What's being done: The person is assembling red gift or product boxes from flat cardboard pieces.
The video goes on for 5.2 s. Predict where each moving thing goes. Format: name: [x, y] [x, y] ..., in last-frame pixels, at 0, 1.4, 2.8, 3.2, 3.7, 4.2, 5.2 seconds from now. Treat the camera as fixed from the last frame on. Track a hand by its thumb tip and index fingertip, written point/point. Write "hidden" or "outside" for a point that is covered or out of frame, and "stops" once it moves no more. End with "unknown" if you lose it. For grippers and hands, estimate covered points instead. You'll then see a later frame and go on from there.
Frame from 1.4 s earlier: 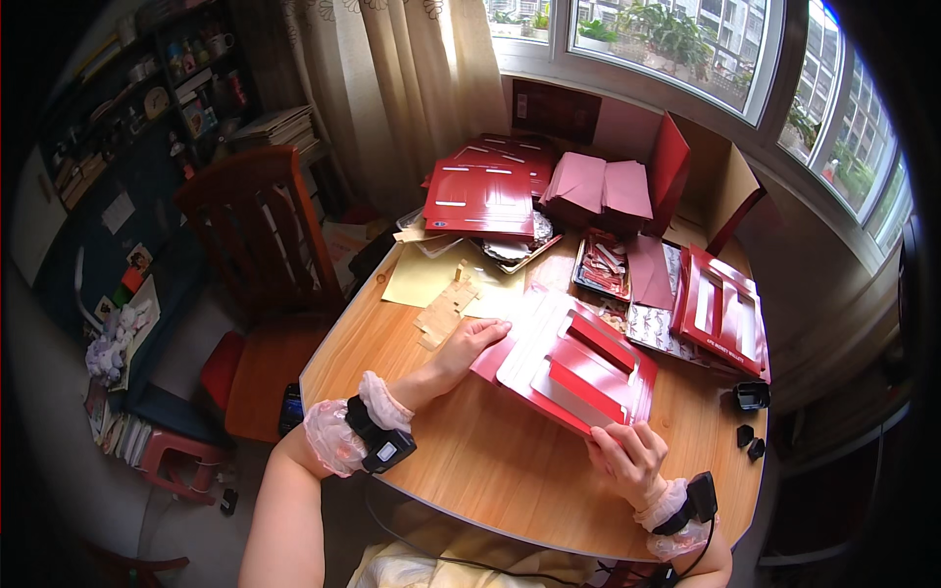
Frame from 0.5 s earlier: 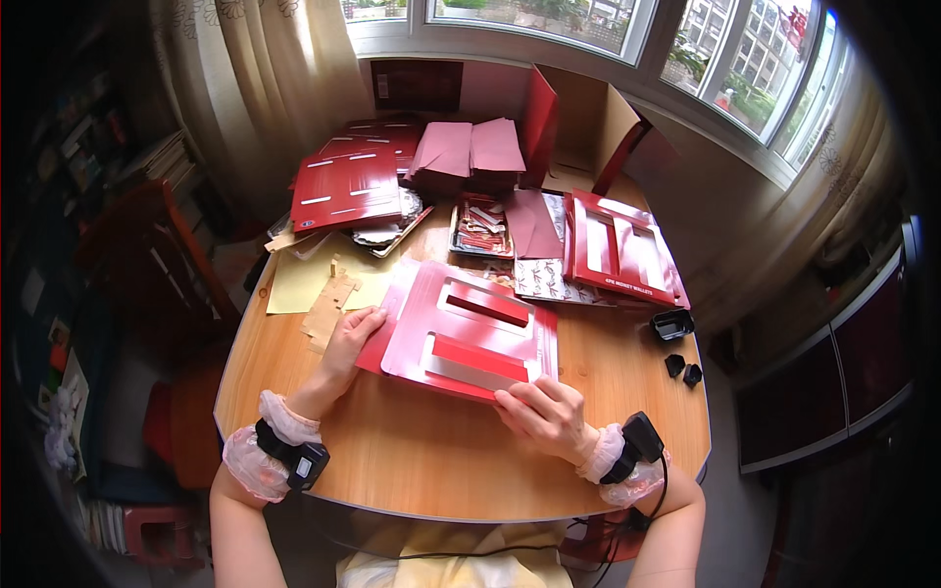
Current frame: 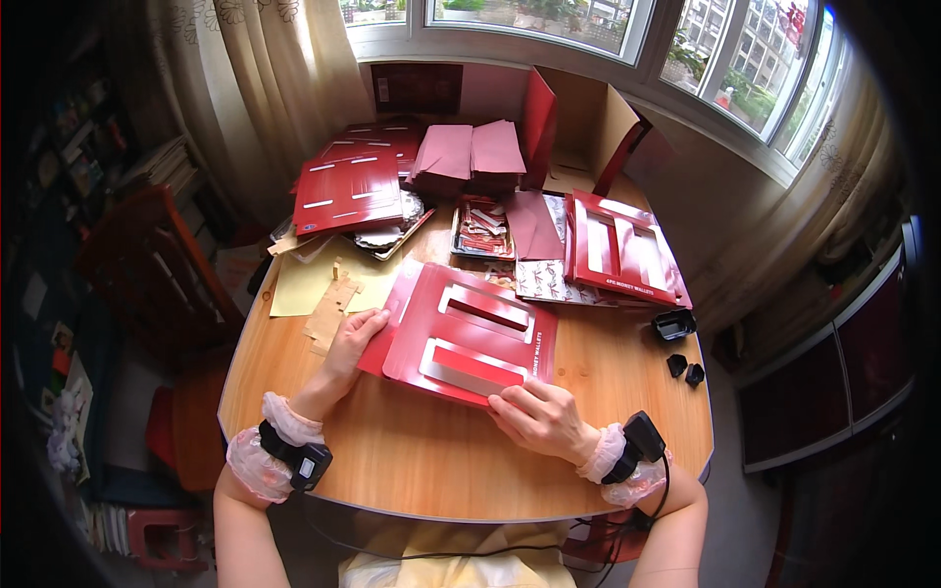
red cardboard money wallet package: [463, 334] [460, 332] [475, 331] [472, 332] [467, 331] [475, 339] [481, 345]
left hand: [382, 312]/[393, 324] [381, 315]/[395, 324] [434, 391]/[430, 383] [429, 390]/[432, 384] [413, 374]/[418, 371] [439, 399]/[442, 395] [427, 394]/[412, 360]
right hand: [501, 408]/[498, 401] [502, 407]/[499, 398] [508, 398]/[504, 390] [512, 398]/[506, 391] [524, 390]/[521, 378] [513, 407]/[497, 391] [520, 408]/[507, 397]

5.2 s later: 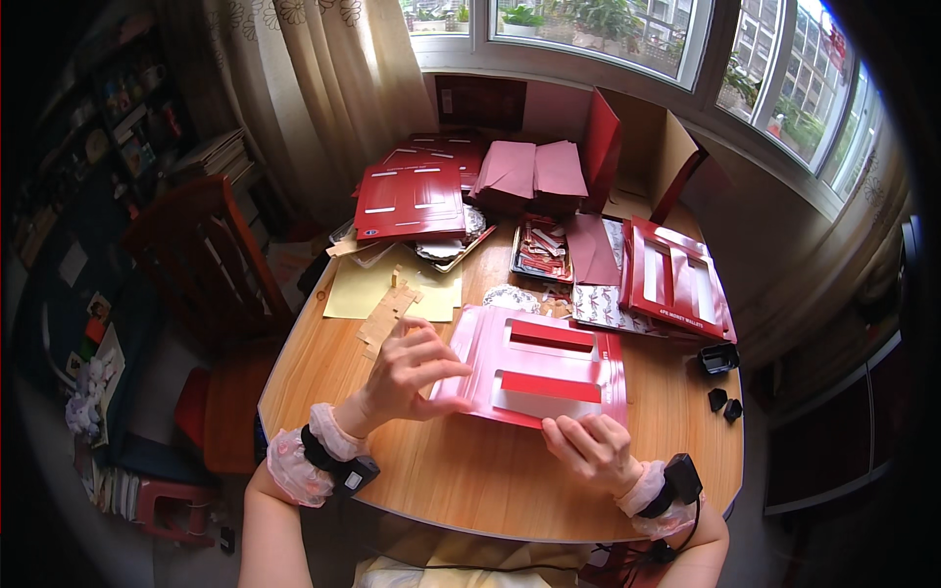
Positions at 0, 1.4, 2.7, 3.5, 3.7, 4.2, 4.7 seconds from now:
red cardboard money wallet package: [535, 366] [538, 341] [516, 435] stops
left hand: [479, 409]/[468, 375] [431, 336]/[434, 325] [473, 367]/[473, 337] [477, 371]/[479, 343] stops
right hand: [566, 431]/[555, 419] [656, 392]/[674, 321] [589, 386]/[591, 377] [588, 392]/[593, 391] [591, 387]/[598, 377] [586, 401]/[589, 393] [588, 396]/[590, 382]

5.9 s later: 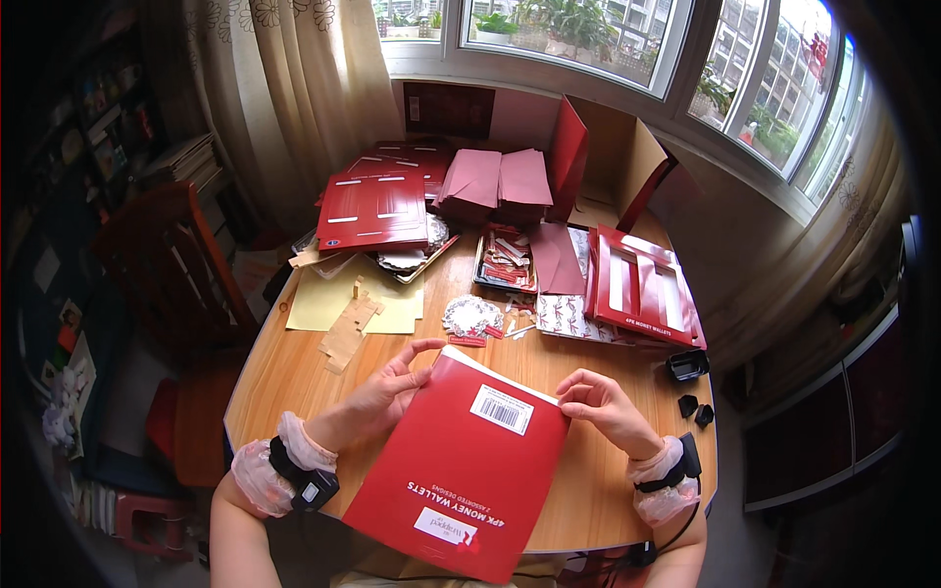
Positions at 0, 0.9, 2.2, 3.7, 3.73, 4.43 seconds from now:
red cardboard money wallet package: [469, 459] [464, 460] [465, 438] [481, 446] [473, 458] [445, 439]
left hand: [428, 369]/[441, 344] [423, 365]/[440, 350] [412, 360]/[419, 338] [417, 369]/[435, 370] [417, 367]/[434, 369] [395, 347]/[409, 329]
right hand: [564, 409]/[559, 397] [561, 409]/[558, 397] [554, 397]/[559, 384] [555, 402]/[547, 391] [552, 404]/[545, 393] [560, 388]/[559, 384]

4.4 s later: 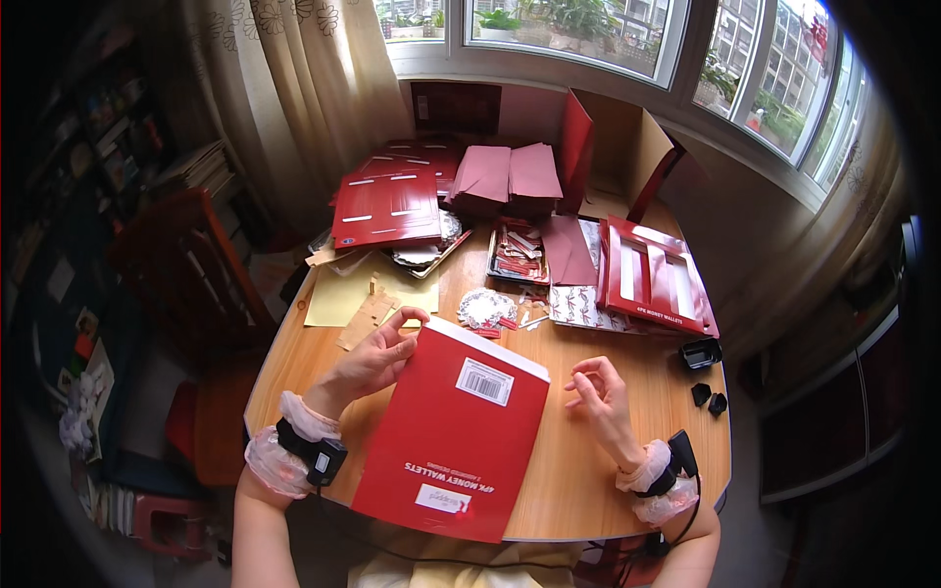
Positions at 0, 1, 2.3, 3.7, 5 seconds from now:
red cardboard money wallet package: [460, 429] [513, 427] [514, 426] [520, 431] [513, 447]
left hand: [410, 340]/[424, 322] [446, 367]/[460, 335] [447, 363]/[459, 333] [453, 374]/[455, 350] [455, 383]/[451, 368]
right hand: [573, 378]/[572, 374] [590, 373]/[597, 358] [593, 367]/[599, 359] [591, 365]/[597, 359] [583, 378]/[591, 377]

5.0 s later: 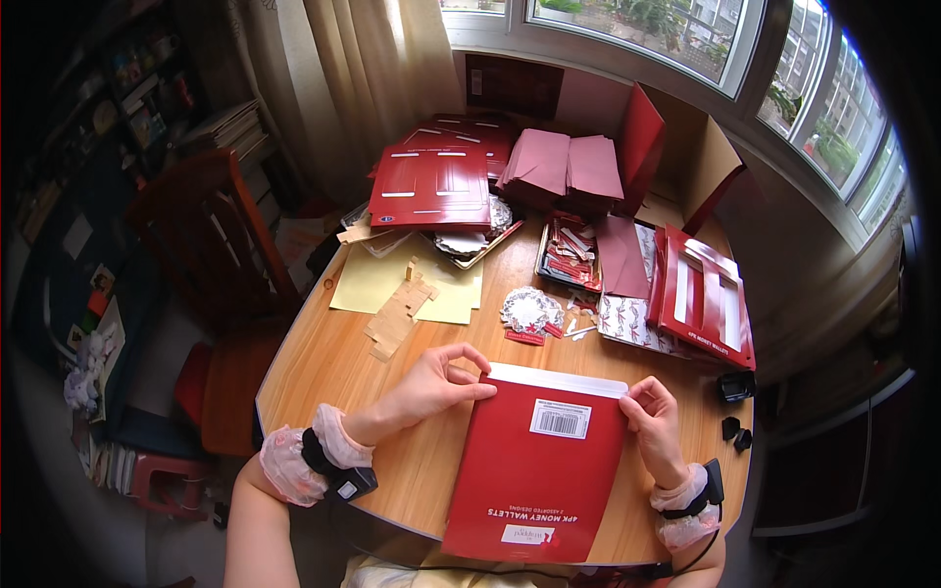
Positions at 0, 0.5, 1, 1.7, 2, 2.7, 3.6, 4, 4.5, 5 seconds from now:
red cardboard money wallet package: [541, 463] [547, 460] [548, 459] [558, 466] [558, 473] [558, 491] [564, 486] [558, 463] [550, 446] [548, 451]
left hand: [491, 390]/[487, 372] [492, 392]/[485, 372] [491, 392]/[490, 373] [506, 403]/[501, 378] [509, 406]/[506, 378] [504, 398]/[508, 370] [511, 402]/[516, 389] [508, 400]/[514, 389] [494, 373]/[502, 345] [491, 377]/[505, 358]
right hand: [622, 399]/[631, 399] [625, 393]/[632, 395] [625, 393]/[633, 395] [632, 390]/[639, 389] [531, 415]/[535, 383] [516, 438]/[514, 402] [516, 418]/[528, 400] [550, 390]/[562, 370] [627, 385]/[628, 383] [636, 389]/[637, 377]

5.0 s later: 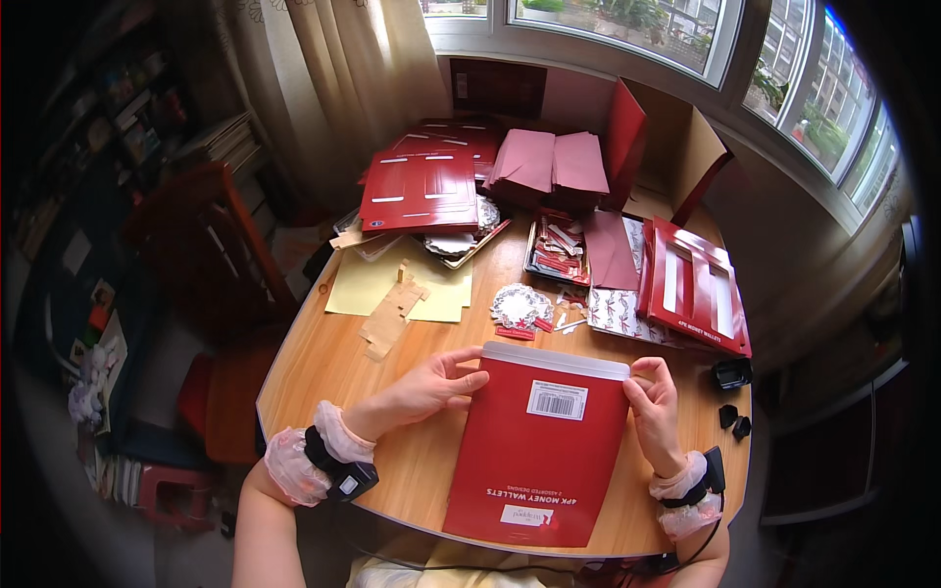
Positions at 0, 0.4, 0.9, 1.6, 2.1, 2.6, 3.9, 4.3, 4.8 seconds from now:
red cardboard money wallet package: [543, 444] [541, 449] [536, 452] [529, 466] [530, 470] [533, 471] [525, 474] [518, 479] [518, 480]
left hand: [482, 373]/[497, 354] [483, 380]/[498, 359] [488, 386]/[500, 353] [495, 386]/[501, 373] [492, 388]/[506, 373] [491, 391]/[507, 376] [495, 398]/[506, 392] [499, 389]/[507, 396] [502, 402]/[511, 399]
right hand: [628, 380]/[629, 368] [627, 385]/[625, 367] [617, 393]/[614, 378] [604, 403]/[601, 388] [609, 402]/[601, 392] [608, 407]/[599, 392] [607, 422]/[590, 412] [599, 428]/[584, 415] [600, 424]/[588, 417]

